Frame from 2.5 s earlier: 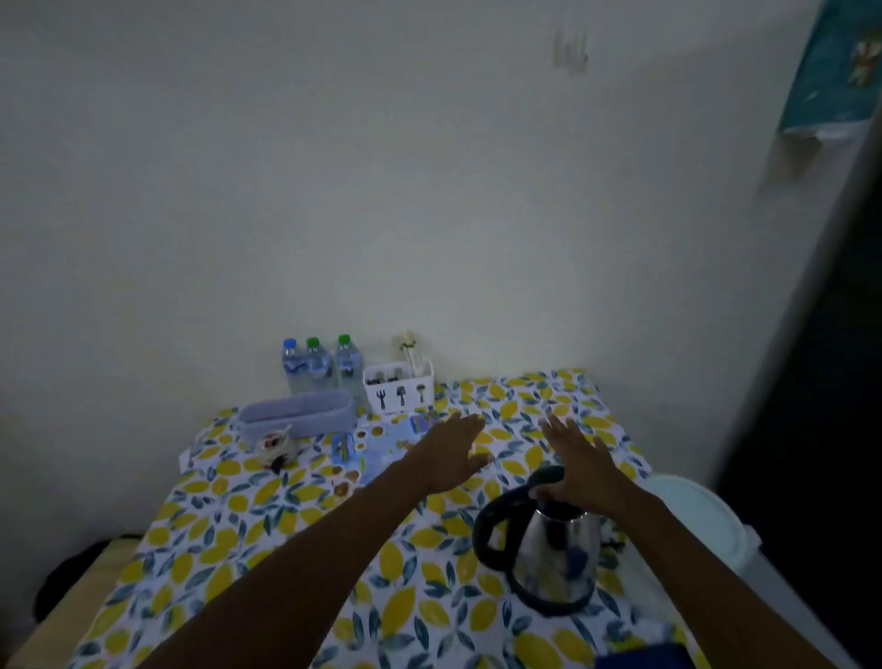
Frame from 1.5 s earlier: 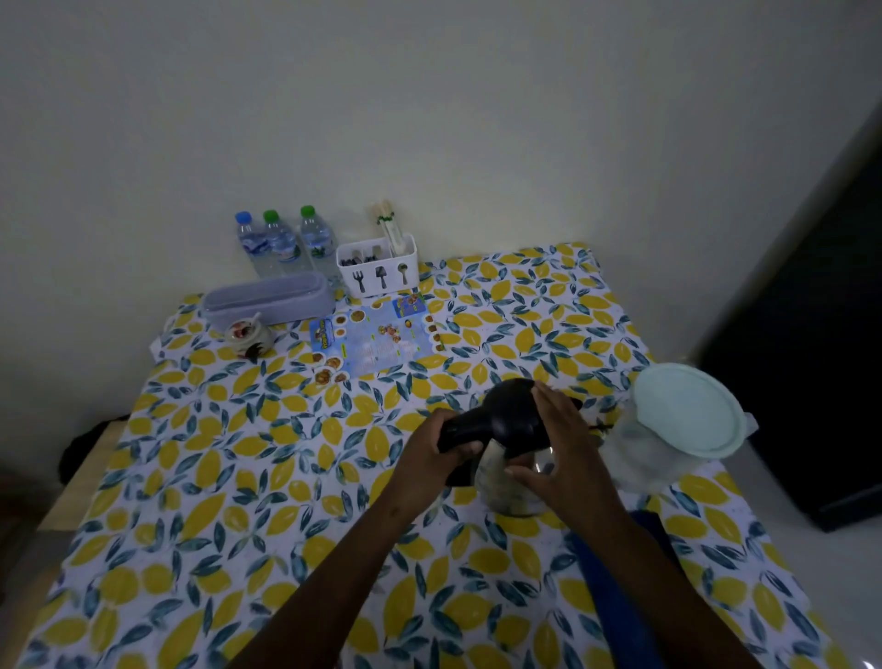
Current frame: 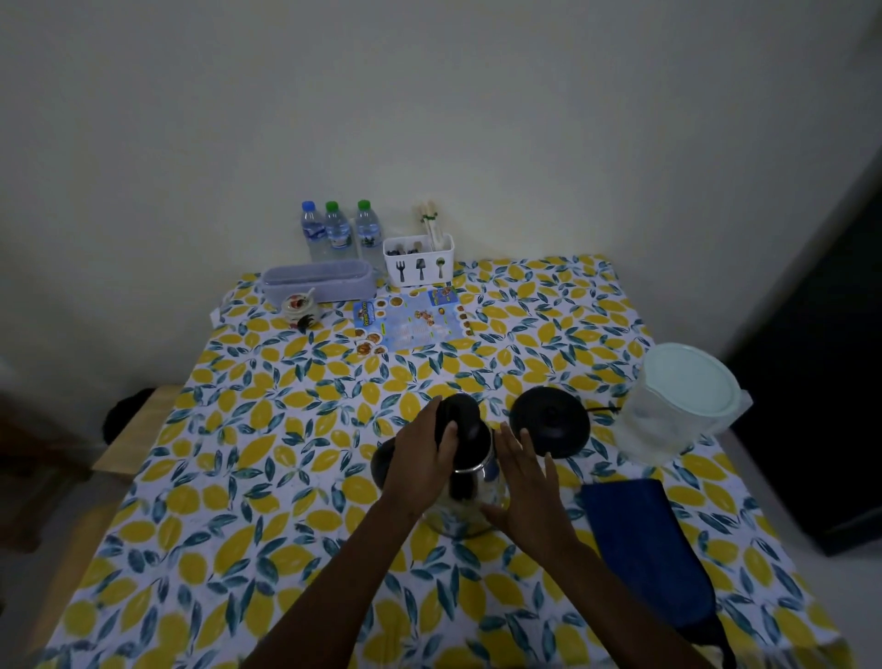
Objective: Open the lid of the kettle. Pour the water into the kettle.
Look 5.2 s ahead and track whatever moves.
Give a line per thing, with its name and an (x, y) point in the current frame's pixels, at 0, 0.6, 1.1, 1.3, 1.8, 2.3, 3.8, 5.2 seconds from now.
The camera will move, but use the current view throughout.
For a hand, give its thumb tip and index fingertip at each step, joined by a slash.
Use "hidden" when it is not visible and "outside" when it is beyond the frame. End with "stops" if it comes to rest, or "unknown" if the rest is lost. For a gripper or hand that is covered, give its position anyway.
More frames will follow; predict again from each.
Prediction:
clear plastic pitcher with mint lid: (675, 403) (675, 403) (675, 403) (675, 403) (675, 403) (672, 398) (573, 413) (540, 404)
left hand: (453, 418)/(444, 396) (366, 423)/(355, 398) (484, 444)/(487, 405) (558, 452)/(557, 410) (715, 423)/(697, 377) (716, 424)/(709, 370) (609, 443)/(570, 363) (565, 437)/(501, 370)
right hand: (473, 501)/(497, 432) (463, 505)/(488, 435) (522, 515)/(553, 456) (583, 510)/(622, 458) (752, 455)/(777, 434) (722, 383)/(730, 406) (603, 362)/(644, 385) (530, 350)/(576, 365)

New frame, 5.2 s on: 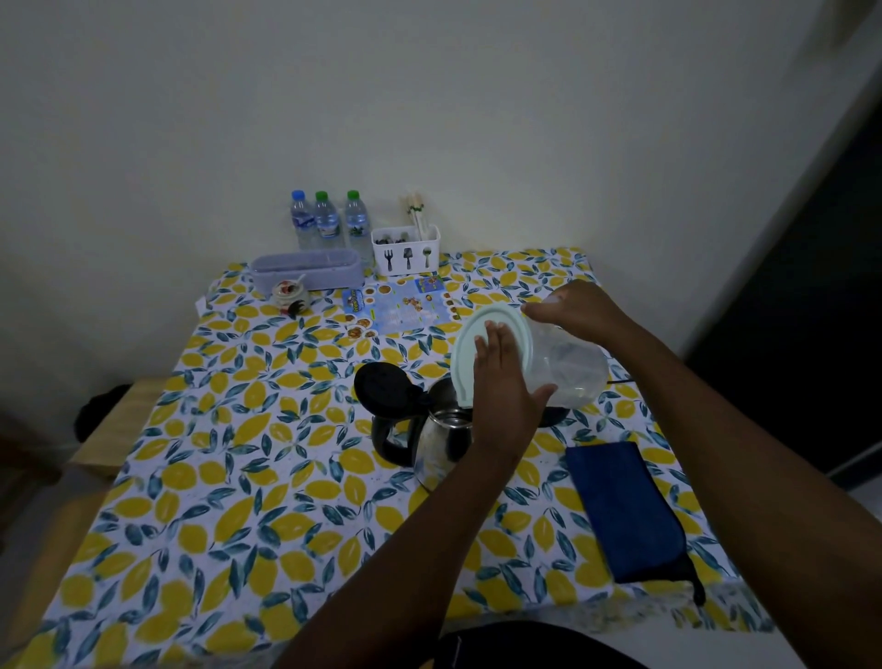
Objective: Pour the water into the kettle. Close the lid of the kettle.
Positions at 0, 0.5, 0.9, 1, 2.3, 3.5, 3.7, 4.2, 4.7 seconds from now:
clear plastic pitcher with mint lid: (531, 360) (534, 362) (533, 361) (533, 361) (576, 377) (641, 358) stops
left hand: (554, 386)/(496, 328) (559, 388)/(498, 329) (558, 388)/(499, 329) (557, 387)/(498, 328) (608, 406)/(588, 335) (663, 394)/(664, 343) (654, 386)/(660, 339) (569, 397)/(558, 361) (414, 402)/(401, 367)
right hand: (522, 309)/(564, 320) (524, 310)/(561, 323) (525, 310)/(563, 323) (525, 309)/(561, 324) (610, 336)/(625, 355) (692, 336)/(682, 356) (698, 358)/(706, 339) (574, 430)/(604, 372) (475, 464)/(505, 389)

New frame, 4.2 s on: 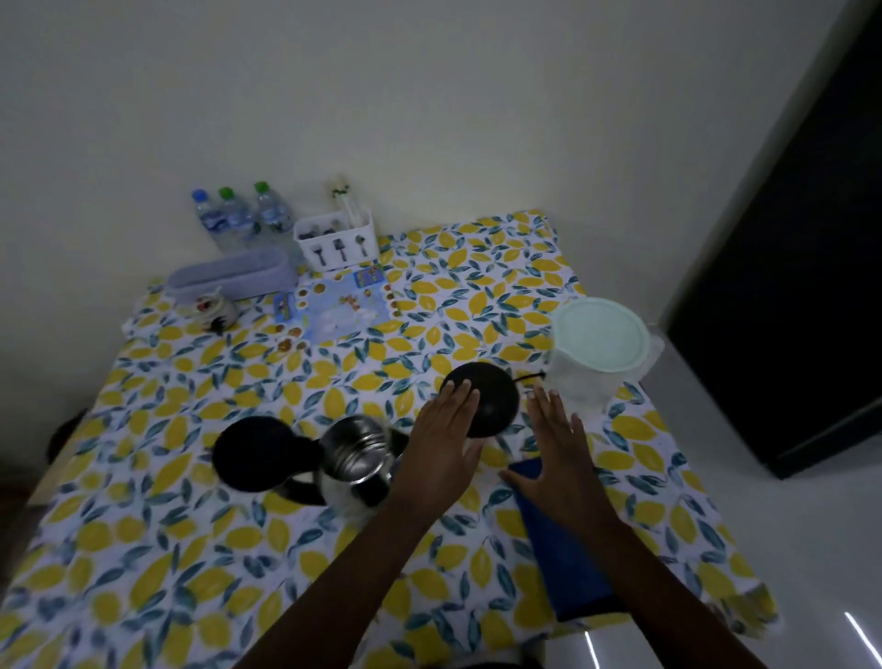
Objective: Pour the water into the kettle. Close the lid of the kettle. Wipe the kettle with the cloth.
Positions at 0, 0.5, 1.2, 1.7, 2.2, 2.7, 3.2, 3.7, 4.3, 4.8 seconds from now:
steel electric kettle with black lid and handle: (358, 469) (371, 476) (374, 486) (379, 484) (367, 472) (367, 472) (367, 472) (381, 482) (365, 482) (368, 470)
dark blue cloth: (565, 548) (565, 548) (565, 548) (565, 548) (565, 548) (574, 525) (547, 517) (448, 460) (349, 462) (364, 455)
left hand: (478, 436)/(467, 389) (286, 468)/(267, 427) (371, 471)/(361, 413) (375, 459)/(371, 415) (480, 483)/(479, 450) (517, 509)/(514, 480) (476, 485)/(476, 464) (369, 463)/(363, 428) (297, 469)/(304, 453) (317, 472)/(308, 450)
right hand: (488, 471)/(524, 396) (374, 524)/(405, 432) (378, 503)/(410, 422) (387, 502)/(411, 424) (495, 516)/(516, 455) (538, 529)/(547, 491) (547, 506)/(538, 485) (446, 443)/(436, 415) (355, 468)/(330, 456) (361, 419)/(344, 404)

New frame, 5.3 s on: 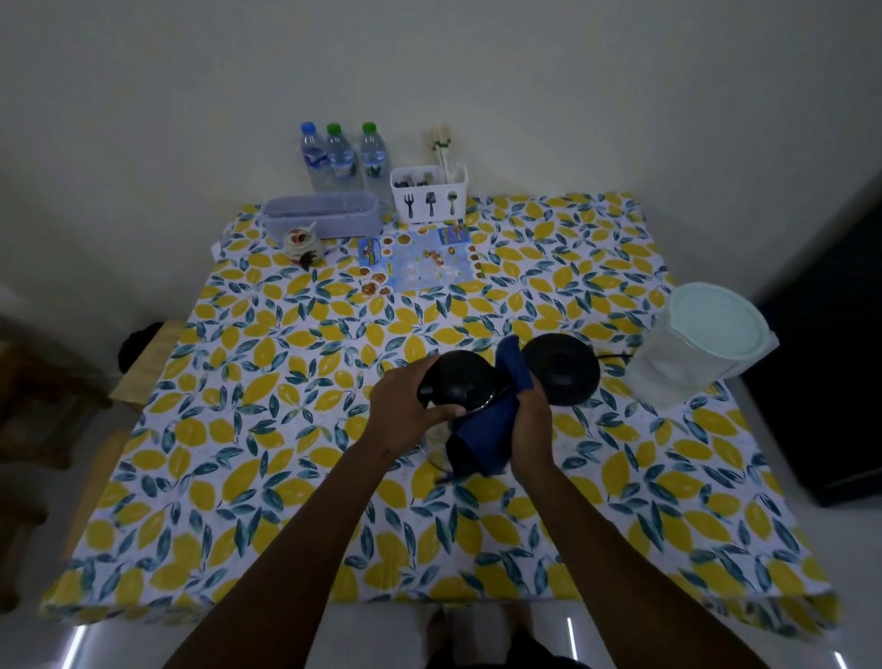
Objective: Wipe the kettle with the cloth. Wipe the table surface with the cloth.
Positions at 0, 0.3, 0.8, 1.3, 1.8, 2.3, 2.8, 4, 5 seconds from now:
steel electric kettle with black lid and handle: (459, 411) (460, 409) (461, 411) (460, 406) (462, 409) (465, 388) (466, 348) stops
dark blue cloth: (493, 419) (495, 433) (502, 371) (486, 433) (472, 479) (505, 452) (528, 447) (462, 515) (515, 470)
left hand: (469, 408)/(440, 357) (468, 407)/(442, 355) (468, 405)/(439, 355) (466, 408)/(438, 356) (438, 408)/(423, 369) (426, 376)/(415, 364) (432, 344)/(418, 335) (409, 562)/(366, 485) (408, 574)/(367, 486)
right hand: (515, 379)/(508, 364) (514, 405)/(507, 387) (486, 352)/(483, 357) (501, 410)/(506, 397) (491, 463)/(514, 439) (515, 435)/(530, 401) (506, 442)/(512, 407) (461, 537)/(438, 517) (515, 489)/(499, 451)

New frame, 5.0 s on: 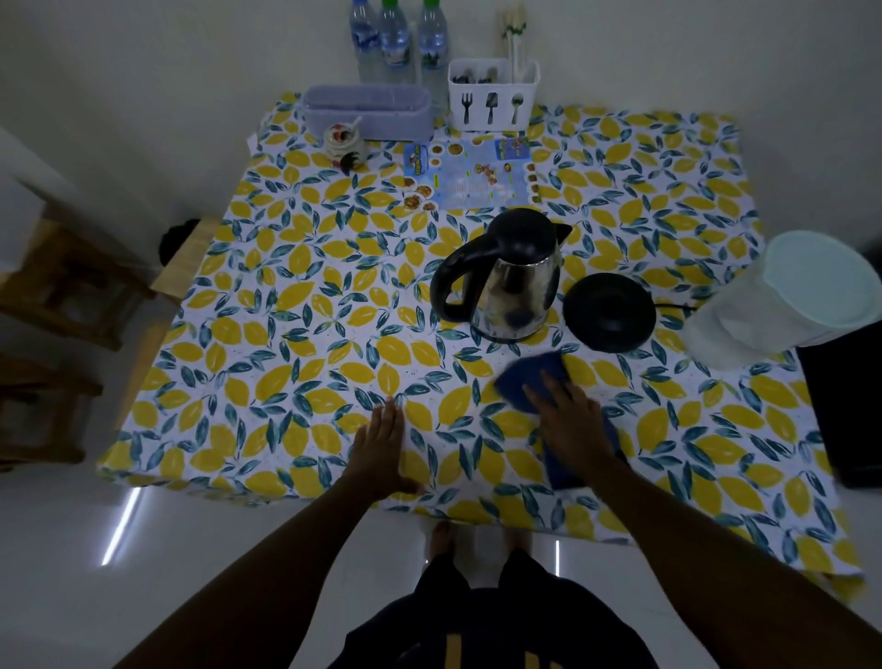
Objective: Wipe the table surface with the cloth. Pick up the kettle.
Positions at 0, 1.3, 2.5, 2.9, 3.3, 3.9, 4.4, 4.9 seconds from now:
steel electric kettle with black lid and handle: (514, 277) (514, 277) (514, 277) (514, 277) (514, 277) (514, 277) (507, 278) (532, 267)
dark blue cloth: (549, 411) (456, 444) (556, 461) (703, 455) (729, 422) stops
left hand: (428, 492)/(395, 406) (425, 491)/(396, 405) (490, 479)/(466, 408) (551, 461)/(527, 405) (607, 464)/(578, 405) (532, 369)/(516, 335) (493, 270)/(470, 242) (527, 236)/(514, 233)
right hand: (543, 430)/(532, 390) (468, 457)/(442, 425) (548, 494)/(534, 450) (667, 469)/(678, 432) (663, 467)/(681, 434) (573, 351)/(578, 312) (508, 287)/(521, 222) (545, 265)/(564, 198)

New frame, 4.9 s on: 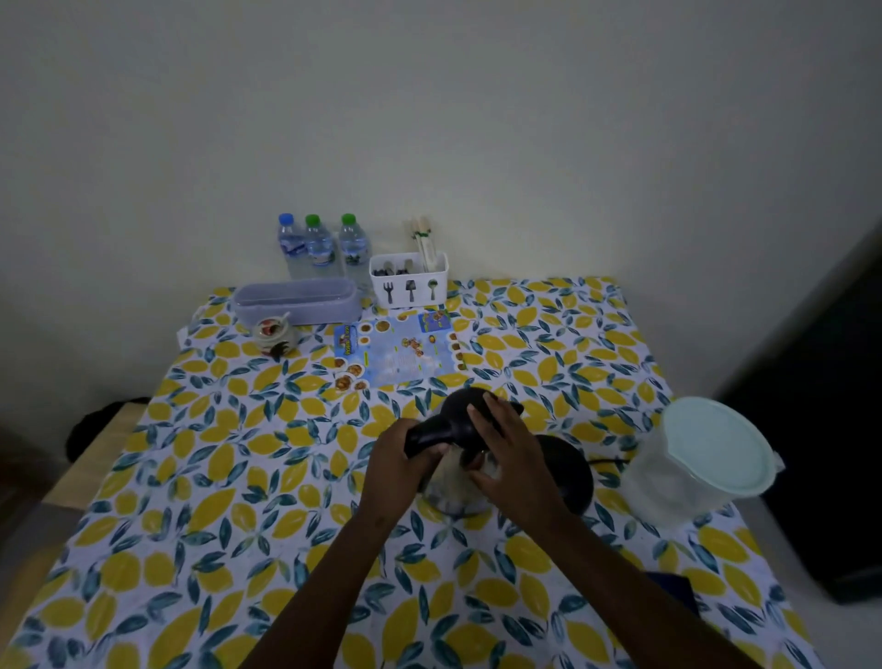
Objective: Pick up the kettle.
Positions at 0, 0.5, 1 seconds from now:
steel electric kettle with black lid and handle: (460, 455) (552, 448) (551, 453)
left hand: (446, 439)/(434, 436) (542, 424)/(528, 414) (540, 434)/(525, 412)
right hand: (469, 463)/(474, 401) (559, 458)/(574, 396) (557, 460)/(574, 405)

